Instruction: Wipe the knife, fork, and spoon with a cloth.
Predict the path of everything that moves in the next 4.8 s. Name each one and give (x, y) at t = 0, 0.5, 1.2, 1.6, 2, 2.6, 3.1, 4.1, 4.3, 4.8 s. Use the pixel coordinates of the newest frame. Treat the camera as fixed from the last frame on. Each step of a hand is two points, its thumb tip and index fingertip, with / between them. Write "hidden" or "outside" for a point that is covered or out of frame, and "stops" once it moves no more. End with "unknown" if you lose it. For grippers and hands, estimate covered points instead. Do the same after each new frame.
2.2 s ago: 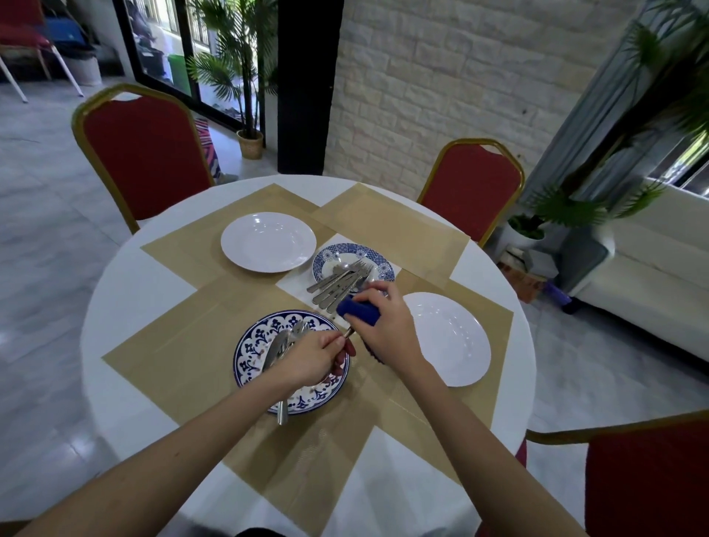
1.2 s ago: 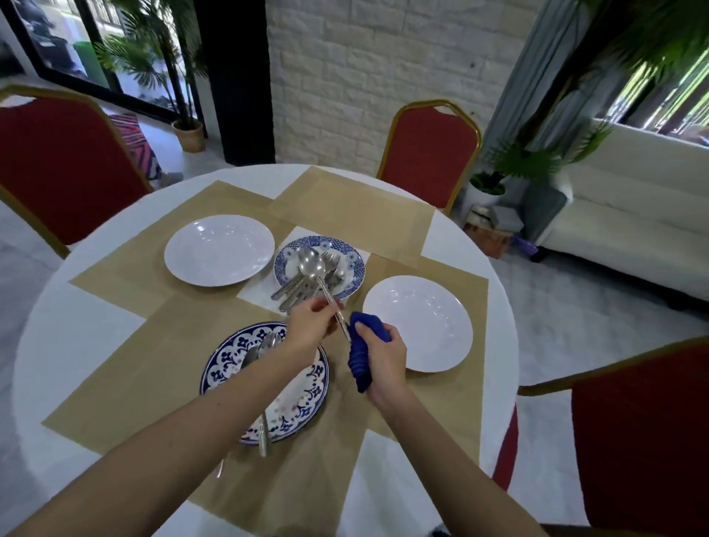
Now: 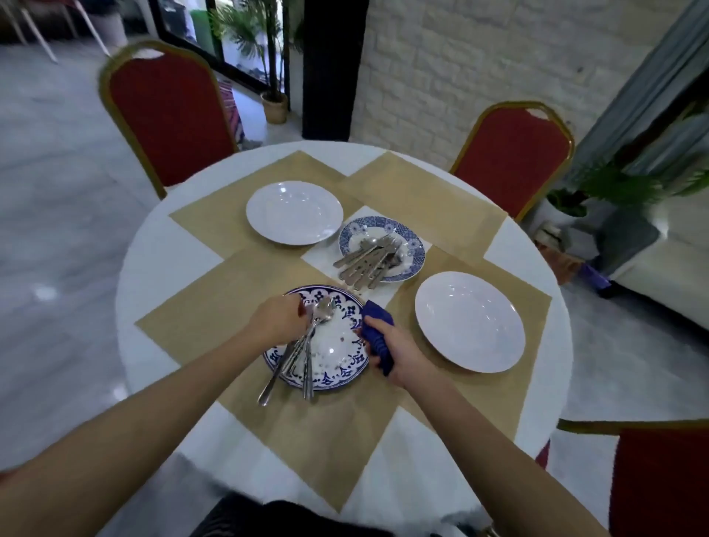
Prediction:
blue cloth: (377, 332) (358, 346) (357, 288) (388, 290) (407, 283) (417, 281) (394, 320) (362, 328) stops
silver table knife: (278, 370) (275, 365) (327, 332) (358, 326) (368, 327) (373, 315) (352, 255) (355, 247) stops
left hand: (310, 309)/(297, 314) (280, 358)/(269, 368) (332, 322)/(326, 332) (352, 329)/(346, 340) (346, 331)/(347, 354) (350, 323)/(350, 347) (340, 259)/(345, 271) (325, 276)/(328, 266) (313, 320)/(303, 322) (290, 335)/(285, 341)
right hand: (360, 321)/(363, 324) (341, 334)/(343, 340) (351, 291)/(358, 272) (380, 292)/(388, 274) (402, 282)/(413, 269) (412, 278)/(417, 274) (393, 315)/(395, 314) (358, 328)/(366, 316) (348, 336)/(356, 323) (352, 330)/(356, 321)

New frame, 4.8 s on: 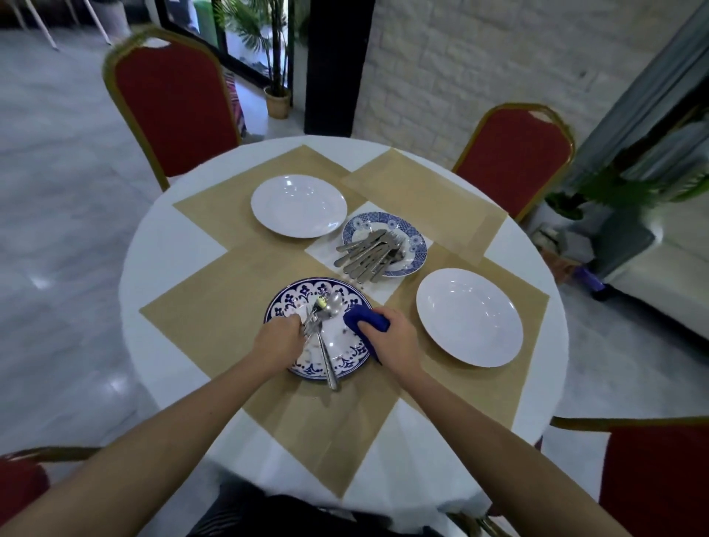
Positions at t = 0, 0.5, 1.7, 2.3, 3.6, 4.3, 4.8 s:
blue cloth: (364, 322) (384, 303) (432, 279) (398, 296) (404, 297) (414, 276) (401, 284)
silver fork: (309, 323) (329, 310) (376, 311) (379, 313) (358, 282) (382, 306) (375, 313)
left hand: (297, 324)/(291, 330) (325, 312)/(329, 319) (364, 319)/(360, 323) (374, 314)/(382, 334) (354, 287)/(364, 306) (378, 316)/(368, 321) (370, 311)/(379, 331)
right hand: (358, 321)/(363, 312) (380, 301)/(386, 288) (430, 265)/(436, 265) (392, 296)/(397, 278) (395, 283)/(405, 274) (407, 260)/(423, 259) (391, 281)/(400, 269)

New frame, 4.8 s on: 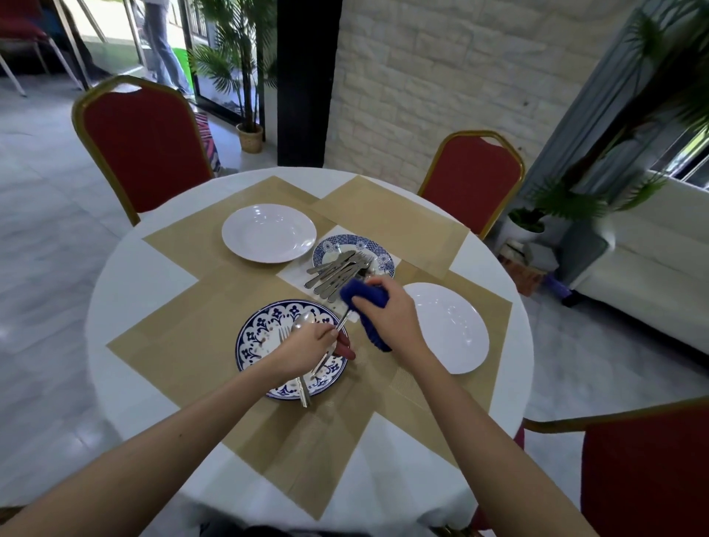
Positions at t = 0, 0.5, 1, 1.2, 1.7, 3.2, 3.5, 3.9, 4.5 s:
blue cloth: (364, 299) (369, 290) (376, 277) (378, 266) (369, 302) (341, 301) (347, 290) (371, 277) (386, 306)
silver fork: (339, 327) (339, 325) (338, 312) (338, 275) (331, 261) hidden hidden hidden hidden
silver spoon: (297, 335) (297, 335) (297, 335) (297, 335) (297, 335) (304, 321) (321, 319) (337, 319) (336, 331)
left hand: (337, 327)/(346, 346) (340, 324)/(343, 349) (337, 314)/(342, 329) (337, 285)/(339, 280) (339, 263)/(341, 275) (301, 323)/(306, 336) (310, 320)/(322, 340) (322, 322)/(332, 342) (338, 320)/(353, 338)
right hand: (354, 297)/(362, 285) (358, 284)/(367, 275) (365, 268)/(377, 262) (369, 255)/(384, 248) (364, 290)/(374, 282) (338, 299)/(337, 282) (354, 287)/(348, 276) (369, 280)/(362, 270) (379, 285)/(376, 276)

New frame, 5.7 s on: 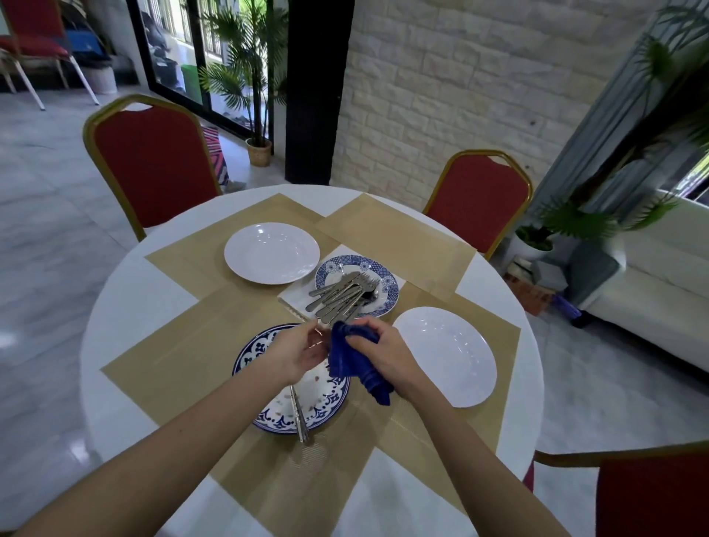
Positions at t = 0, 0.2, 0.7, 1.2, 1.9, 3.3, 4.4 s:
blue cloth: (354, 357) (356, 358) (363, 321) (352, 333) (390, 364) (378, 367) (353, 342)
silver spoon: (319, 331) (298, 333) (339, 347) (336, 355) (346, 358) (348, 292) hidden
silver fork: (295, 401) (295, 401) (295, 401) (295, 401) (295, 401) (295, 401) (322, 357)
left hand: (321, 323)/(329, 329) (306, 335)/(314, 335) (334, 354)/(349, 356) (333, 359)/(350, 364) (325, 358)/(336, 355) (342, 286)/(348, 286) (312, 356)/(322, 373)
right hand: (348, 336)/(345, 329) (351, 333)/(348, 326) (356, 326)/(354, 304) (347, 337)/(343, 326) (372, 346)/(384, 345) (374, 351)/(362, 351) (344, 335)/(337, 322)

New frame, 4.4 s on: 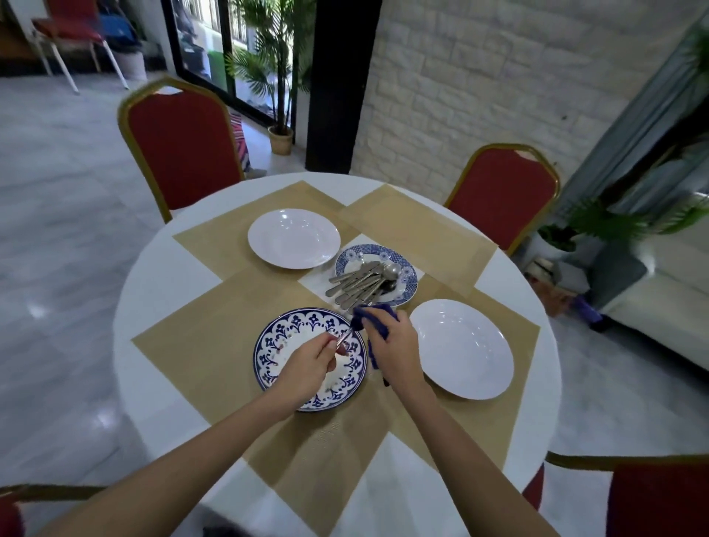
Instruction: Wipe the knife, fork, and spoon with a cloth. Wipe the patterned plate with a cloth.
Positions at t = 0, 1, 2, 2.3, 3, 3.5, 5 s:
blue cloth: (373, 327) (396, 342) (388, 322) (395, 334) (373, 339) (401, 327) (363, 366)
silver fork: (342, 340) (337, 329) (359, 336) (361, 342) (347, 357) (371, 332) (369, 275)
left hand: (333, 338)/(342, 355) (358, 334)/(360, 343) (348, 337)/(358, 353) (351, 343)/(361, 359) (350, 340)/(348, 361) (355, 354)/(355, 358) (347, 278)/(353, 268)
right hand: (365, 320)/(359, 306) (389, 330)/(397, 328) (378, 313)/(376, 305) (380, 321)/(381, 310) (362, 336)/(359, 323) (393, 317)/(396, 308) (365, 358)/(368, 343)

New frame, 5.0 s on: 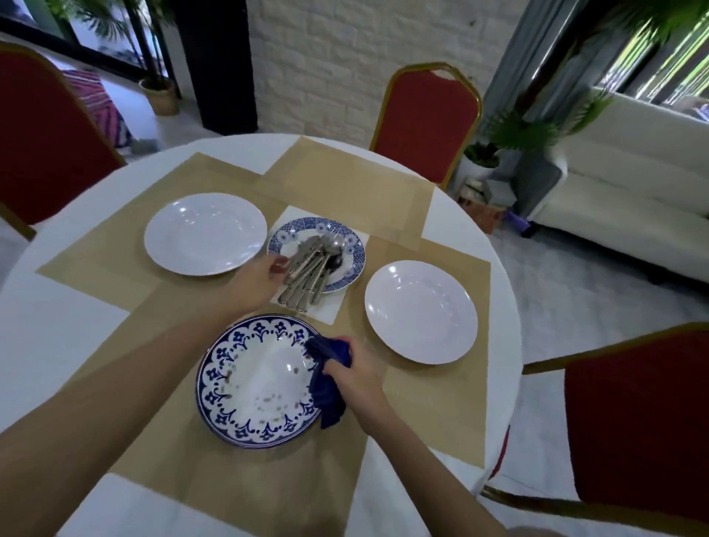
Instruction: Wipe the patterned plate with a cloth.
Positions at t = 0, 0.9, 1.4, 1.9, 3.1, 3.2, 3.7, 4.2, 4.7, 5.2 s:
blue cloth: (327, 374) (294, 351) (241, 367) (330, 368) (341, 368) (337, 332) (310, 433) (407, 367) (291, 377) (360, 342)
plate with bold navy patterned rim: (264, 381) (273, 398) (280, 387) (282, 371) (303, 380) (323, 392) (311, 370) (320, 323) (272, 354) (300, 377)
left hand: (282, 275)/(286, 260) (219, 394)/(222, 380) (206, 367)/(233, 353) (203, 356)/(232, 344) (234, 356)/(257, 348) (253, 363)/(277, 356) (251, 341)/(281, 349) (228, 355)/(266, 332) (209, 360)/(244, 340) (244, 373)/(268, 373)
right hand: (327, 365)/(326, 346) (297, 364)/(294, 335) (248, 390)/(225, 351) (353, 374)/(322, 363) (353, 377)/(326, 357) (349, 352)/(327, 329) (314, 450)/(283, 414) (380, 292)/(367, 287) (300, 402)/(281, 375) (343, 300)/(326, 307)

